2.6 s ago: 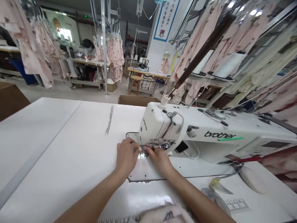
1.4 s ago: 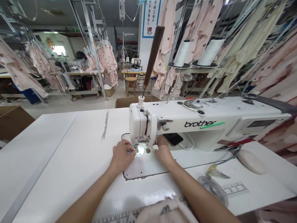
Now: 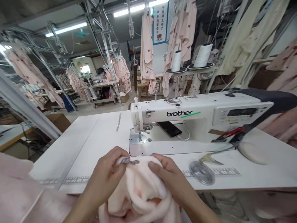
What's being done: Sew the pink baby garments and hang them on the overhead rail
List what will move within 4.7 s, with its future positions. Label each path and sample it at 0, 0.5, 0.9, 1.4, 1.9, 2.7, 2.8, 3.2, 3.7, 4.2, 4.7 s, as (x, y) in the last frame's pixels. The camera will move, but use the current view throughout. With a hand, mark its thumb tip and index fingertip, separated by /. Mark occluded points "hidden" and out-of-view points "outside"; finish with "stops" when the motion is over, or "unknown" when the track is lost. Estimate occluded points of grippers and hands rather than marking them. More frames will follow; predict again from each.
pink bear-print baby garment: (142, 193) (138, 188) (139, 183) (140, 182) (141, 181) (142, 182) (141, 182) (141, 181) (142, 173) (142, 172) (143, 170)
left hand: (126, 162)/(130, 161) (136, 158)/(137, 156) (139, 142)/(140, 145) (138, 140)/(140, 141) (137, 138)/(139, 139) stops
right hand: (146, 162)/(148, 171) (142, 157)/(141, 160) (144, 141)/(144, 144) (146, 139)/(147, 141) (147, 138)/(148, 139) (147, 137)/(147, 137) (147, 137)/(147, 137) (147, 136)/(147, 136) (145, 135)/(146, 137) (148, 132)/(147, 136) (146, 138)/(147, 140)

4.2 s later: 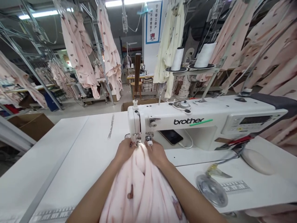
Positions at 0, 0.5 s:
right hand: (147, 140)/(145, 145) (144, 147)/(145, 150)

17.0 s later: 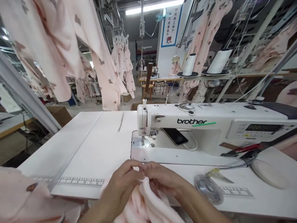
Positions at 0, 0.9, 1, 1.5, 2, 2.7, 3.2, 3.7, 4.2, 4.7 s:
pink bear-print baby garment: (142, 201) (142, 190) (142, 186) (140, 180) (143, 176) (144, 178) (144, 179) (142, 176) (142, 176) (142, 170)
right hand: (140, 176)/(142, 181) (146, 162)/(145, 170) (146, 156)/(145, 161) (149, 143)/(149, 145) (150, 142)/(150, 143) (150, 141)/(150, 144) (150, 140)/(150, 143) (152, 138)/(151, 142) (153, 137)/(151, 138) (149, 139)/(149, 140)

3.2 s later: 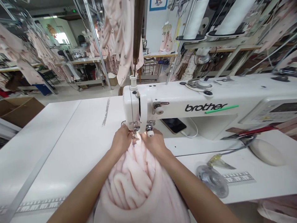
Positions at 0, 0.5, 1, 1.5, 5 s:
pink bear-print baby garment: (138, 183) (136, 180) (136, 180) (136, 171) hidden

